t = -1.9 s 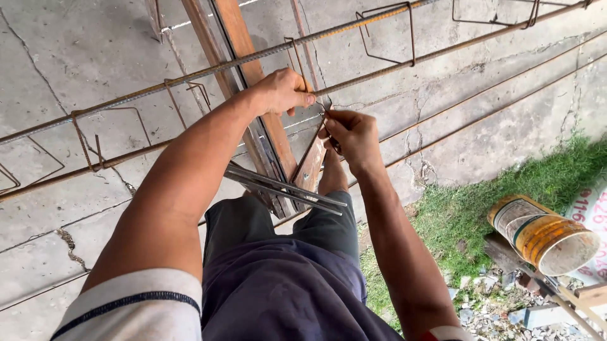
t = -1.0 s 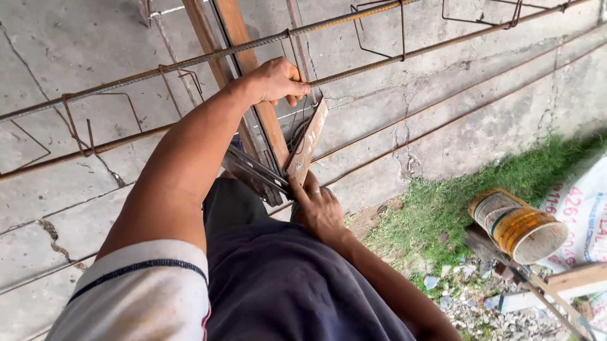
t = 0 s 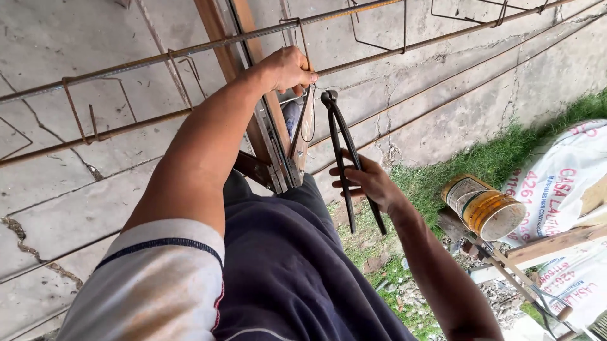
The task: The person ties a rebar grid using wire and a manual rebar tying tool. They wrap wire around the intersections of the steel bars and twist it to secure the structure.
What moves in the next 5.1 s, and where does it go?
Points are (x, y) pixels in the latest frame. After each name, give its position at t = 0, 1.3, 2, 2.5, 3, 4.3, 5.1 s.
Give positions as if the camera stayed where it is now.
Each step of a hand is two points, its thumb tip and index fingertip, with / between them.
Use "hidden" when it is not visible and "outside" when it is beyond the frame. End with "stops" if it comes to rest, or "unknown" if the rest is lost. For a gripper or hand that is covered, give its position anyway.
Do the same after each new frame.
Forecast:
long black steel pincers: (347, 156) (339, 129) (326, 155) (332, 156) (338, 122) (350, 131) (338, 138)
thin piece of tie wire: (309, 116) (309, 116) (316, 98) (340, 100) hidden (343, 91) (308, 77)
left hand: (316, 81)/(308, 85) (317, 77)/(308, 85) (314, 79)/(308, 86) (314, 76)/(307, 85) (313, 73)/(306, 84) (313, 73)/(306, 84) (305, 66)/(298, 70)
right hand: (346, 172)/(341, 152) (345, 154)/(351, 153) (337, 173)/(327, 169) (352, 198)/(331, 167) (360, 165)/(362, 149) (385, 160)/(385, 158) (350, 188)/(357, 155)

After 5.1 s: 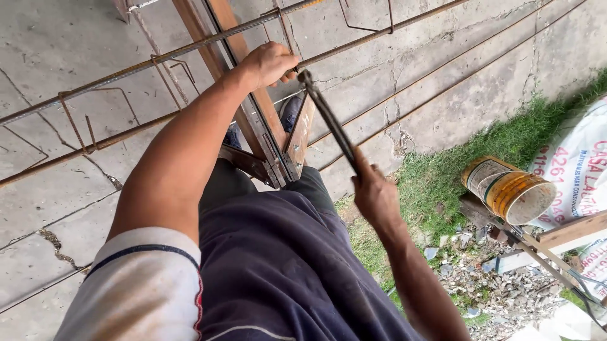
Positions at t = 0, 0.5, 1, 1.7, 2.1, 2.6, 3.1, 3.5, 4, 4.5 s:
long black steel pincers: (337, 131) (345, 137) (303, 154) (276, 159) (285, 158) stops
thin piece of tie wire: (298, 72) hidden hidden hidden (338, 156) (422, 125) (406, 125) (404, 132) (467, 81) outside
left hand: (294, 61)/(287, 66) (315, 126)/(318, 125) (177, 151)/(196, 158) (262, 161)/(258, 168) (345, 176)/(330, 146) (445, 114)/(436, 108) (390, 71)/(398, 80) (404, 94)/(404, 100) (414, 66)/(410, 56) outside
right hand: (350, 180)/(354, 146) (361, 196)/(368, 167) (336, 195)/(326, 180) (297, 169)/(298, 151) (347, 152)/(337, 152) (413, 121)/(410, 119) (432, 164)/(410, 155) (420, 162)/(399, 165) (474, 75)/(467, 73) (487, 1)/outside

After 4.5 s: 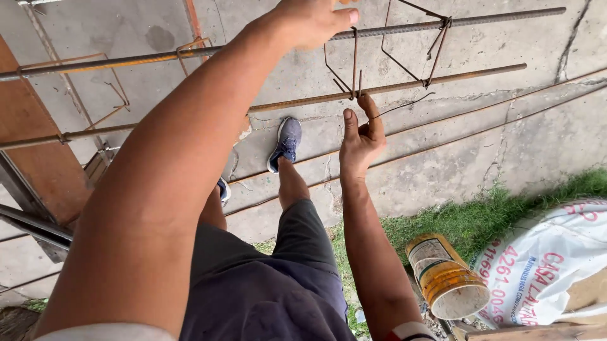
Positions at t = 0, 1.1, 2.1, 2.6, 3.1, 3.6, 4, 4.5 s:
thin piece of tie wire: (398, 106) (354, 117) (331, 127) (307, 114) (307, 105) (360, 118) (342, 160) (335, 131)
rectangular steel stirrup: (341, 59) (321, 66) (312, 68) (324, 68) (318, 65) (320, 64) (315, 67) (308, 63)
left hand: (356, 15)/(348, 2) (332, 32)/(331, 40) (320, 118)/(318, 112) (322, 117)/(317, 112) (319, 112)/(321, 105) (322, 111)/(317, 108) (320, 105)/(318, 92) (319, 108)/(325, 84)
right hand: (349, 110)/(368, 96) (325, 107)/(330, 102) (330, 115)/(328, 111) (328, 116)/(328, 112) (327, 112)/(326, 111) (368, 146)/(369, 135) (358, 179)/(352, 168) (324, 147)/(326, 133)

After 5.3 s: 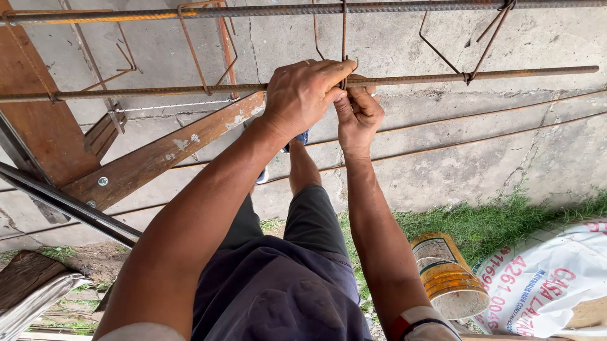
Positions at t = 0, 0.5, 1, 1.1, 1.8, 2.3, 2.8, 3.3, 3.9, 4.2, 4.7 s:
thin piece of tie wire: (353, 85) (352, 79) (354, 77) (355, 78) (351, 93) (338, 92) (336, 92) (340, 94) (339, 88) (338, 87) (340, 80)
left hand: (341, 92)/(352, 61) (343, 100)/(350, 72) (344, 94)/(355, 72) (343, 96)/(353, 73) (350, 103)/(351, 96) (336, 101)/(330, 74) (324, 92)/(325, 77) (337, 99)/(333, 54) (349, 76)/(335, 72) (346, 74)/(341, 72) (345, 74)/(332, 38)
right hand: (337, 91)/(343, 107) (337, 92)/(342, 93) (340, 91)/(343, 92) (342, 92)/(345, 94) (346, 94)/(351, 114) (341, 91)/(344, 98) (337, 90)/(343, 96) (342, 91)/(345, 97) (345, 89)/(344, 89) (336, 92)/(345, 83) (338, 89)/(344, 96)

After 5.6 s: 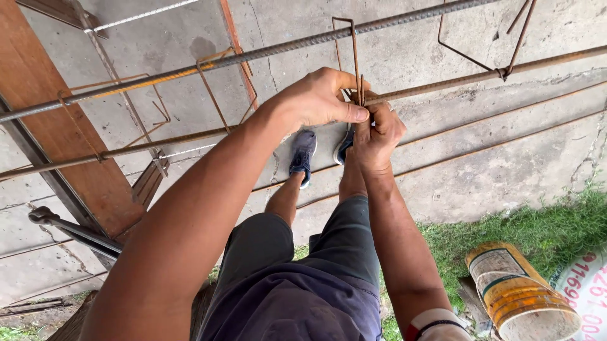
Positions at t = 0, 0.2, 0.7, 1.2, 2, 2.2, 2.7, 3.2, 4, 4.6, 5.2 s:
long black steel pincers: (85, 235) (85, 235) (85, 235) (85, 235) (86, 258) (81, 248) (334, 258) (384, 232) (381, 223) (370, 251) (390, 248)
thin piece of tie wire: (358, 100) (361, 105) (366, 127) (364, 122) (394, 126) (390, 130) (379, 141) (371, 120) (372, 123) (366, 128) (364, 135)
rectangular steel stirrup: (348, 57) (347, 57) (348, 63) (345, 60) (323, 48) (330, 54) (348, 69) (355, 58) (352, 59) (348, 60) (350, 68)
left hand: (366, 119)/(369, 92) (367, 123)/(356, 117) (375, 113)/(365, 118) (371, 113)/(360, 117) (382, 98)/(381, 94) (387, 99)/(379, 96) (377, 115)/(371, 114) (378, 111)/(368, 113) (380, 115)/(367, 116) (376, 117)/(363, 119) (370, 123)/(365, 128)
right hand: (362, 108)/(364, 116) (359, 114)/(369, 120) (373, 138)/(367, 142) (365, 144)/(353, 137) (178, 294)/(188, 288) (213, 257)/(221, 256) (341, 246)/(338, 232) (378, 221)/(371, 199) (375, 222)/(377, 195) (360, 255)/(354, 226) (384, 259)/(349, 226)

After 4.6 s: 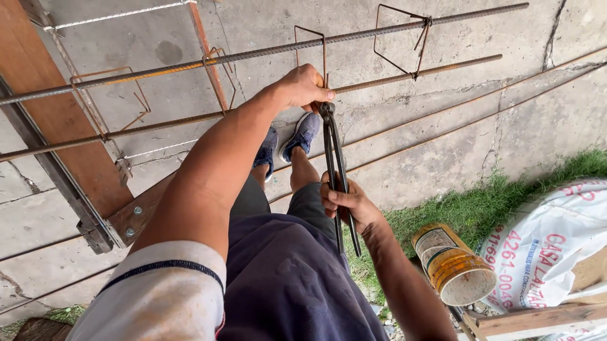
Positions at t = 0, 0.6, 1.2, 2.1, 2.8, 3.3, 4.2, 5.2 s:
long black steel pincers: (337, 173) (379, 144) (386, 153) (378, 169) (362, 179) (367, 161) (360, 158) (328, 209)
thin piece of tie wire: (327, 104) (326, 110) (328, 105) (350, 116) (327, 102) (344, 118) (327, 119) hidden
left hand: (333, 98)/(324, 100) (329, 102)/(325, 107) (329, 97)/(319, 100) (333, 96)/(324, 98) (338, 82)/(324, 104) (337, 82)/(318, 95) (340, 81)/(325, 97) (291, 178)/(292, 171)
right hand: (328, 197)/(321, 181) (345, 199)/(319, 175) (357, 211)/(333, 183) (352, 211)/(325, 212) (354, 232)/(335, 212) (369, 191)/(374, 195) (368, 194)/(370, 201) (351, 231)/(346, 198)

